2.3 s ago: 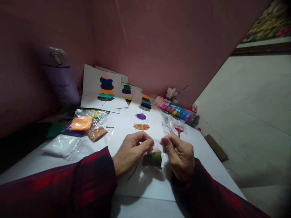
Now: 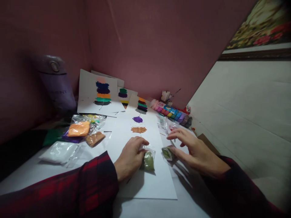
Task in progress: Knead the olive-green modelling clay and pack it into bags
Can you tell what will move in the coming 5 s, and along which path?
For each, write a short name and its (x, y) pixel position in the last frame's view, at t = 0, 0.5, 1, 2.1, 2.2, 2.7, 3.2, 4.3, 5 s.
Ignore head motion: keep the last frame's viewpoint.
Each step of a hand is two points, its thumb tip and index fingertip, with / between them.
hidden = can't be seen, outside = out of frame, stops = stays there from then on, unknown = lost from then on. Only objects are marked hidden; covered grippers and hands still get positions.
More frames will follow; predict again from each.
small open packet of olive-green clay: (168, 154) (166, 148) (160, 128) (149, 139) (149, 140) (150, 141) (150, 140) (146, 142) (145, 143)
left hand: (143, 151)/(149, 146) (142, 149)/(147, 145) (141, 148)/(146, 144) (152, 145)/(150, 143) (152, 145)/(149, 143) (154, 146)/(151, 139) (152, 144)/(153, 136) (152, 143)/(152, 140) (149, 145)/(151, 139)
right hand: (172, 146)/(168, 142) (173, 153)/(165, 145) (163, 132)/(158, 124) (154, 143)/(150, 139) (154, 144)/(151, 142) (154, 143)/(153, 143) (156, 146)/(157, 138) (153, 142)/(152, 143) (152, 144)/(150, 142)

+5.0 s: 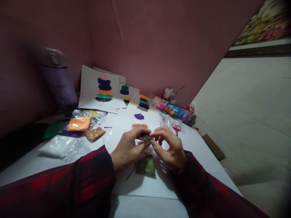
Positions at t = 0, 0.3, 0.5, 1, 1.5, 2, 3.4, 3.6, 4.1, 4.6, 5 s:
clear zip bag of olive-green clay with pink patch: (146, 165) (146, 165) (146, 165) (146, 165) (146, 165) (146, 165) (146, 165) (146, 165) (145, 171) stops
small open packet of olive-green clay: (145, 138) (144, 139) (146, 142) (147, 140) (145, 137) (146, 141) (145, 135) (143, 135) (141, 134) (141, 133) (146, 135)
left hand: (150, 142)/(152, 135) (149, 143)/(152, 138) (150, 148)/(152, 142) (148, 144)/(151, 140) (151, 139)/(148, 137) (150, 139)/(148, 139) (151, 136)/(148, 132) (148, 133)/(145, 130) (146, 132)/(143, 131) (146, 132)/(143, 130) (152, 137)/(149, 132)
right hand: (153, 140)/(151, 138) (152, 141)/(150, 139) (152, 143)/(149, 140) (156, 140)/(151, 140) (152, 139)/(151, 139) (152, 139)/(151, 143) (154, 134)/(154, 141) (145, 146)/(150, 149) (144, 150)/(148, 150) (146, 151)/(149, 152) (145, 146)/(150, 140)

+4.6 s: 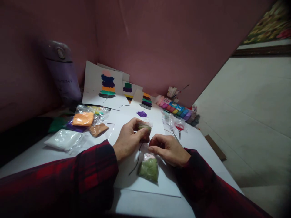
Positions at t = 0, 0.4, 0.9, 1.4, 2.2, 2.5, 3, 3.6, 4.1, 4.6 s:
small open packet of olive-green clay: (145, 130) (150, 133) (153, 136) (160, 130) (153, 133) (153, 132) (152, 130) stops
left hand: (150, 129)/(147, 127) (156, 134)/(152, 129) (156, 136)/(154, 132) (155, 135)/(153, 131) (155, 137)/(155, 131) (153, 133)/(154, 129) (150, 129)/(150, 127) (149, 125)/(150, 128) stops
right hand: (149, 148)/(151, 149) (149, 143)/(154, 137) (149, 144)/(153, 138) (154, 137)/(160, 133) (152, 141)/(154, 134) (151, 140)/(153, 133) (153, 136)/(154, 134) stops

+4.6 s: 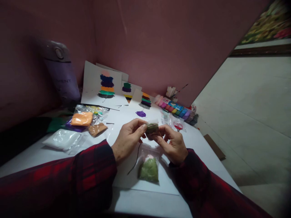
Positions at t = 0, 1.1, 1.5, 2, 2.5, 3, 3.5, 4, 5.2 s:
right hand: (152, 136)/(153, 134) (153, 135)/(155, 134) (153, 135)/(155, 134) (153, 135)/(154, 135) (152, 136)/(154, 135) (152, 136)/(154, 135) (153, 136)/(155, 135) (152, 136)/(154, 135) (150, 140)/(155, 141)

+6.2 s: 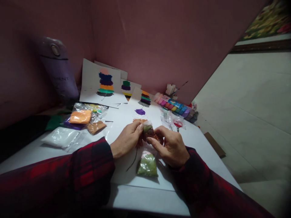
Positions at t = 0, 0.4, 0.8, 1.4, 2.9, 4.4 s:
left hand: (145, 123)/(149, 126) (145, 124)/(149, 126) (145, 125)/(150, 126) (145, 126)/(147, 133) (145, 127)/(145, 135) (145, 127)/(145, 135)

